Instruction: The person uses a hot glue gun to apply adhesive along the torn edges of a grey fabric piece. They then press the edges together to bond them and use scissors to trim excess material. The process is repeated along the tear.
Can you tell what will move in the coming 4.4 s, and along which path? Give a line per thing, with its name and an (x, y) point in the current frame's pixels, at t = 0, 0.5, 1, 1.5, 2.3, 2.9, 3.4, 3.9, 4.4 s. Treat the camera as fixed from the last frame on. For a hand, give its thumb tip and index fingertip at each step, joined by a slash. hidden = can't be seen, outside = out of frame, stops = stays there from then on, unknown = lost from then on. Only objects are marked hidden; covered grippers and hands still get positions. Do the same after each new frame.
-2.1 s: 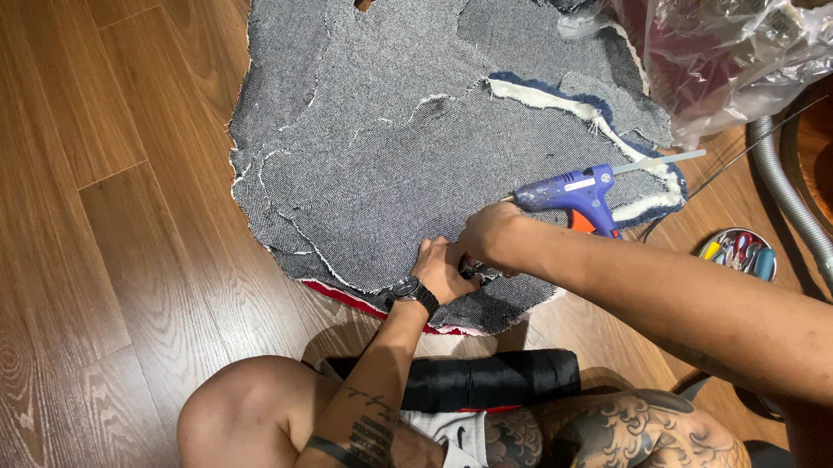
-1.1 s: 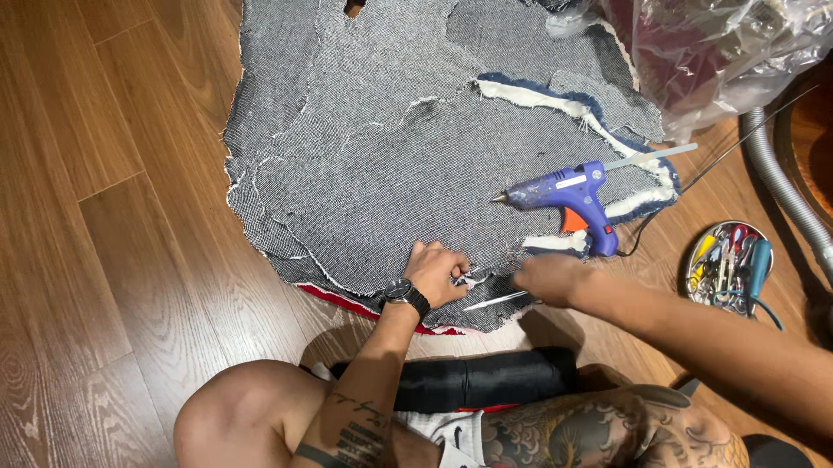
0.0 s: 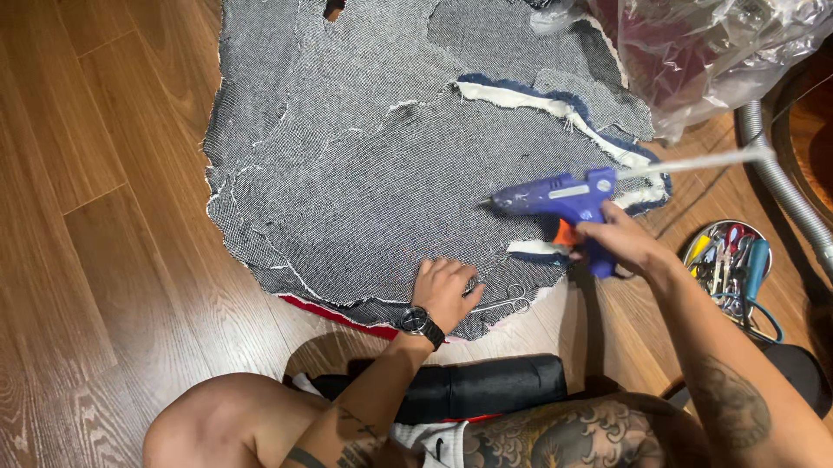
blue hot glue gun: (570, 200) (596, 259) (604, 276) (601, 276) (597, 273) (592, 271) (588, 270) (581, 270) (572, 273)
left hand: (480, 287)/(473, 274) (479, 285)/(469, 280) (483, 275)/(475, 267) (486, 272)/(479, 265) (484, 273)/(481, 261) (474, 261)/(479, 259) (474, 261)/(482, 262) (477, 269)/(475, 254) (475, 268)/(479, 253)
right hand: (571, 232)/(573, 220) (578, 286)/(583, 294) (589, 310)/(585, 301) (580, 301)/(581, 309) (580, 303)/(578, 306) (578, 302)/(576, 302) (576, 302)/(574, 302) (575, 304)/(572, 306) (569, 307)/(567, 310)

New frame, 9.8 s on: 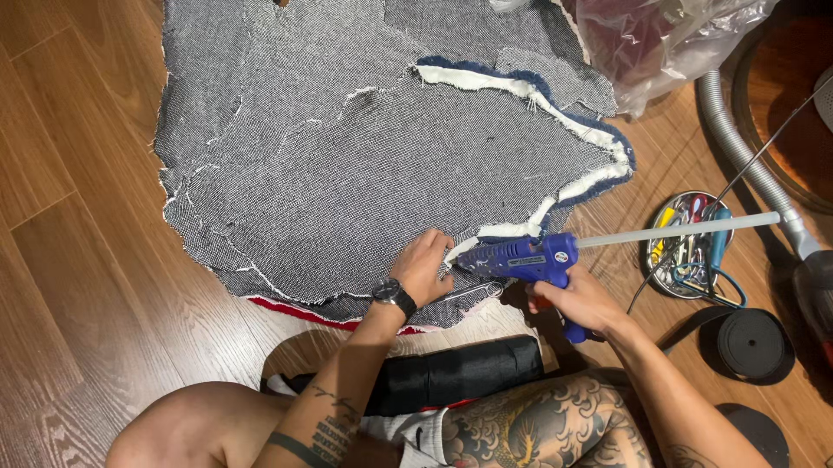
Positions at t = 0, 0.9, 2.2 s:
right hand: (530, 291)/(528, 294) (531, 292)/(527, 298) (535, 281)/(540, 277)

